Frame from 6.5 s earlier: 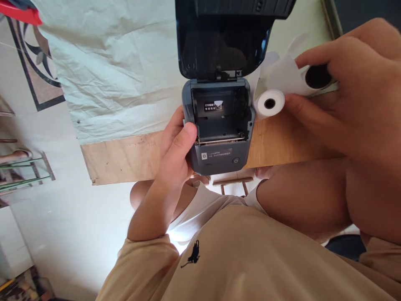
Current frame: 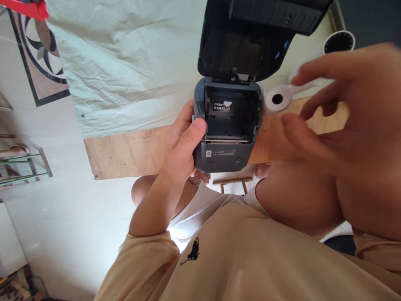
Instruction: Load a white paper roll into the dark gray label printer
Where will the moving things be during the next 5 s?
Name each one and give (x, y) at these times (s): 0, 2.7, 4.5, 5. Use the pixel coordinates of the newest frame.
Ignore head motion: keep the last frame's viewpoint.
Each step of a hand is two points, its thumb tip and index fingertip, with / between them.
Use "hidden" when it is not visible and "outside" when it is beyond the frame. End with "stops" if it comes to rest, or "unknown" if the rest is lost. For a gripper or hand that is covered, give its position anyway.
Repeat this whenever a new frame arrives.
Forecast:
white paper roll with small core: (276, 100) (253, 98) (227, 125) (224, 150)
left hand: (198, 110)/(216, 100) (206, 119)/(218, 100) (220, 148)/(199, 87) (207, 123)/(208, 96)
right hand: (299, 118)/(300, 75) (282, 112)/(256, 65) unknown

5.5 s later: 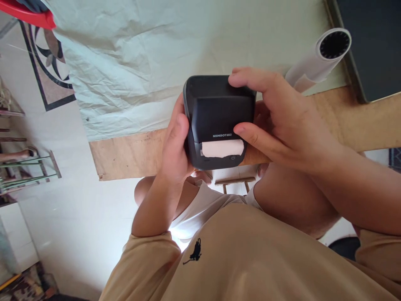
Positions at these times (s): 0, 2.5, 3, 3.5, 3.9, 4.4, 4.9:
white paper roll with small core: (222, 148) (281, 85) (263, 80) (263, 80) (263, 80) (263, 80) hidden
white paper roll with wide black core: (320, 60) (320, 60) (320, 60) (325, 59) (312, 68) (334, 53) hidden
left hand: (175, 111)/(200, 87) (188, 110)/(207, 104) (184, 112)/(210, 109) (187, 112)/(208, 104) (185, 114)/(206, 109) (187, 112)/(206, 101) (205, 125)/(213, 107)
right hand: (243, 133)/(233, 81) (264, 117)/(265, 68) (278, 111)/(275, 40) (302, 77)/(321, 30) (294, 90)/(302, 45) (317, 87)/(340, 19) unknown

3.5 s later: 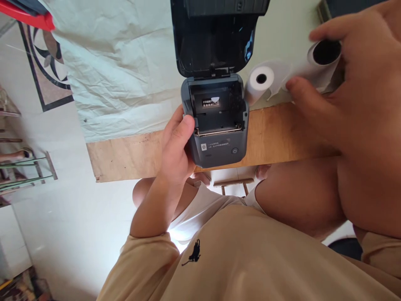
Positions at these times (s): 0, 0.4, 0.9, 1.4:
dark gray label printer: (216, 119) (215, 119) (215, 119) (218, 128)
white paper roll with wide black core: (316, 64) (305, 73) (325, 58) hidden
left hand: (184, 114)/(204, 106) (182, 116)/(202, 111) (184, 114)/(203, 103) (202, 126)/(210, 109)
right hand: (295, 81)/(313, 36) (288, 93)/(295, 50) (310, 91)/(330, 26) unknown

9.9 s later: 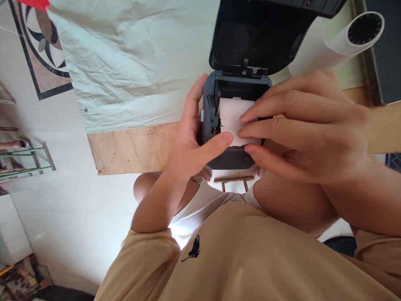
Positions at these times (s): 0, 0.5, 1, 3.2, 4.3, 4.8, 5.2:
dark gray label printer: (233, 121) (238, 120) (238, 119) (245, 132) (233, 115) stops
white paper roll with small core: (236, 117) (240, 121) (237, 146) (251, 129) hidden (286, 91) (286, 91)
white paper roll with wide black core: (345, 43) (345, 43) (345, 43) (345, 43) (345, 43) (345, 43) (352, 59)
left hand: (230, 127)/(218, 79) (233, 147)/(214, 76) (226, 115)/(224, 100) (220, 131)/(241, 91) (202, 106)/(219, 92) (205, 103)/(229, 101) (207, 102)/(222, 94)

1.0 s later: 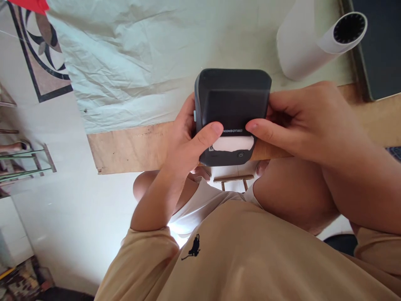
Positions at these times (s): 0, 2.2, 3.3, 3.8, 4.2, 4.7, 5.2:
dark gray label printer: (231, 117) (237, 129) (226, 113) stops
white paper roll with small core: (232, 144) (245, 127) hidden (278, 89) stops
white paper roll with wide black core: (332, 45) (332, 45) (332, 45) (332, 45) (326, 61) (323, 65) (318, 64)
left hand: (218, 113)/(217, 99) (212, 128)/(233, 90) (196, 105)/(212, 91) (197, 102)/(221, 100) (200, 101)/(215, 94) stops
right hand: (287, 115)/(282, 114) (255, 133)/(250, 104) unknown

